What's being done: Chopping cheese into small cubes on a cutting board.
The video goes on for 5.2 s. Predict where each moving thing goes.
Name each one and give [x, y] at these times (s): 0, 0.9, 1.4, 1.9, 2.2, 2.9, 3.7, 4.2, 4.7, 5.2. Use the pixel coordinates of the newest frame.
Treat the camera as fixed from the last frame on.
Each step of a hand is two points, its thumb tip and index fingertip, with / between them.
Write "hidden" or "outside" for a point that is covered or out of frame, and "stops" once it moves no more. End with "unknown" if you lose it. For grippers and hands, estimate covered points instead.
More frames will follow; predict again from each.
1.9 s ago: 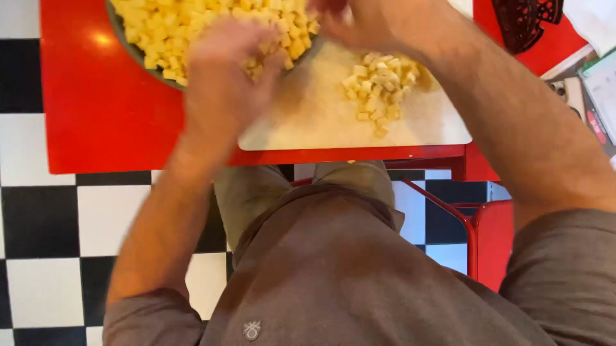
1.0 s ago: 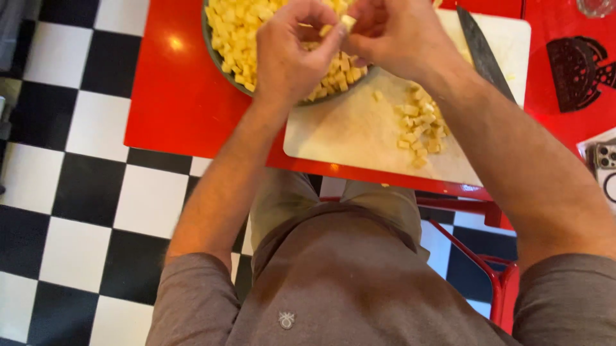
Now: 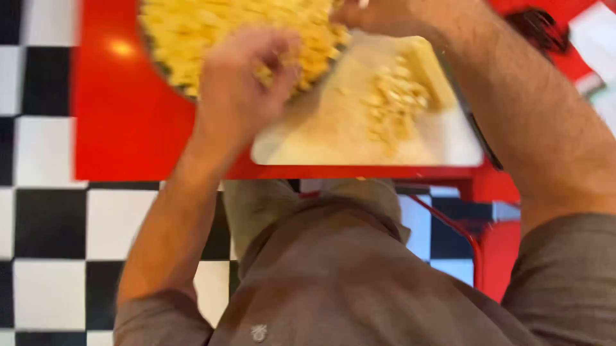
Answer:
handful of cheese cubes: hidden [355, 72] [360, 77] [365, 65] [368, 78] [358, 84] [357, 83] [350, 83] [355, 82] [347, 85]
left hand: [295, 64]/[293, 43] [360, 74]/[343, 72] [372, 86]/[365, 57] [375, 83]/[364, 61] [355, 78]/[361, 55] [353, 92]/[354, 77] [349, 85]/[350, 76] [347, 89]/[347, 71] [349, 80]/[358, 59] [342, 117]/[320, 79]
right hand: [341, 31]/[339, 7] [374, 79]/[374, 70] [370, 61]/[360, 43] [371, 66]/[364, 48] [381, 83]/[360, 55] [374, 84]/[366, 71] [362, 84]/[364, 73] [366, 88]/[364, 75] [363, 85]/[356, 73] [365, 107]/[348, 53]

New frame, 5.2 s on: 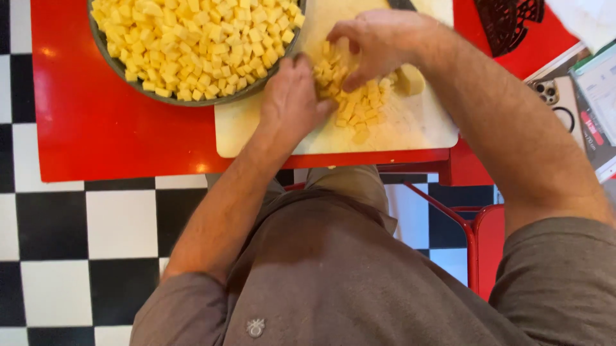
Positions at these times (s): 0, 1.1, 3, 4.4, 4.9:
handful of cheese cubes: [329, 73] outside hidden hidden hidden
left hand: [326, 106]/[302, 68] outside [232, 30]/[230, 28] [337, 103]/[334, 82] [332, 94]/[344, 78]
right hand: [348, 95]/[329, 39] outside [334, 46]/[321, 21] [349, 83]/[357, 64] [364, 126]/[366, 117]

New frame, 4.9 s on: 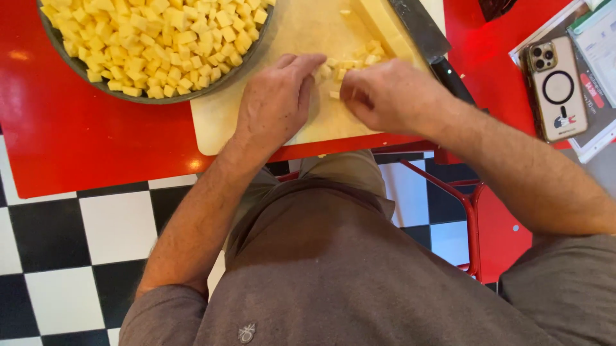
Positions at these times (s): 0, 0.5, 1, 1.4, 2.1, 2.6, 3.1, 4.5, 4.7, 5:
handful of cheese cubes: [348, 69] [348, 69] [348, 69] [349, 82] [342, 81] [322, 79] [324, 76] [282, 2] outside outside
left hand: [309, 79]/[320, 59] [315, 94]/[312, 75] [304, 76]/[311, 65] [339, 79]/[332, 50] [327, 88]/[325, 69] [305, 106]/[294, 62] [306, 89]/[299, 64] [303, 43]/[283, 5] outside outside
right hand: [348, 110]/[350, 101] [346, 83]/[344, 72] [375, 63]/[364, 46] [354, 70]/[347, 52] [359, 114]/[358, 76] [380, 66]/[358, 42] [348, 76]/[341, 48] [302, 39]/[286, 2] outside outside

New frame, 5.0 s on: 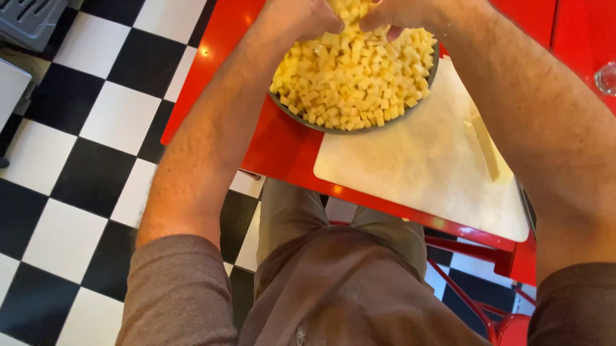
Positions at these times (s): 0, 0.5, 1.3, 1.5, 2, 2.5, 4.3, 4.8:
handful of cheese cubes: [352, 13] [325, 32] hidden hidden hidden hidden hidden hidden
left hand: [340, 29]/[325, 14] [314, 41]/[312, 13] [306, 32]/[301, 33] [275, 44]/[277, 34] [316, 125]/[317, 111] [317, 104]/[319, 86] [298, 82]/[298, 75] [258, 66]/[253, 60]
right hand: [360, 25]/[359, 8] [347, 24]/[353, 18] [418, 152]/[429, 126] [426, 145]/[431, 136] [389, 122]/[388, 114] [353, 96]/[350, 81] unknown

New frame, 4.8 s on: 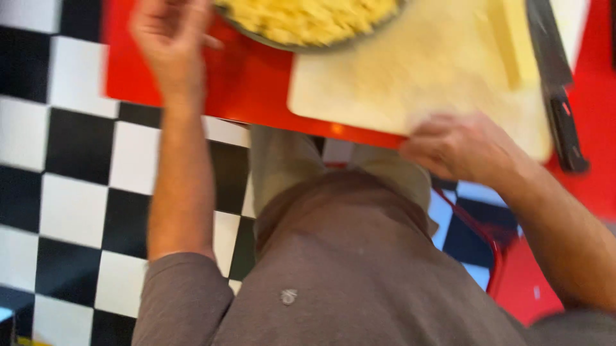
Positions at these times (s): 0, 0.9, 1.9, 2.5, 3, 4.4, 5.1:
large black-handled knife: [552, 63] [552, 63] [585, 94] [561, 88] [529, 74] [585, 73] [556, 120]
long block of cheese: [515, 40] [515, 40] [515, 40] [515, 40] [515, 40] [515, 40] [545, 53]
cheese strip: hidden hidden hidden hidden hidden [450, 121] [466, 114]
left hand: [195, 2]/outside [328, 52]/[328, 41] [459, 23]/outside [440, 35]/[484, 19] [440, 35]/[459, 27] [431, 106]/[425, 76] [510, 67]/[535, 37]
right hand: [410, 157]/[402, 152] [521, 127]/[562, 102] [523, 163]/[537, 171] [510, 169]/[534, 179] [485, 173]/[506, 174] [518, 153]/[521, 152] [501, 180]/[517, 169]

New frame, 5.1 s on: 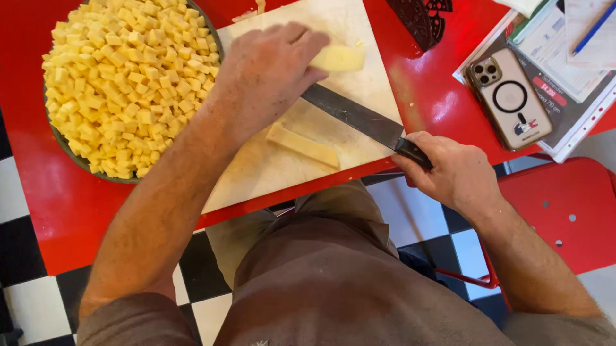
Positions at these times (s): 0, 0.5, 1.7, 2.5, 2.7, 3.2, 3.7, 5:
large black-handled knife: [361, 117] [345, 134] [330, 153] [323, 140] [329, 146] [349, 131] [365, 105] [360, 97]
long block of cheese: [334, 59] [323, 80] stops
cheese strip: [304, 146] [304, 146] [304, 146] [304, 146] [304, 146] [304, 146] [299, 149] [302, 160]
right hand: [396, 162]/[407, 143] [405, 196]/[411, 182] [389, 187]/[404, 182] [386, 180]/[401, 166] [389, 183]/[411, 174] [393, 167]/[399, 184] [416, 144]/[416, 167] [408, 131]/[430, 125]

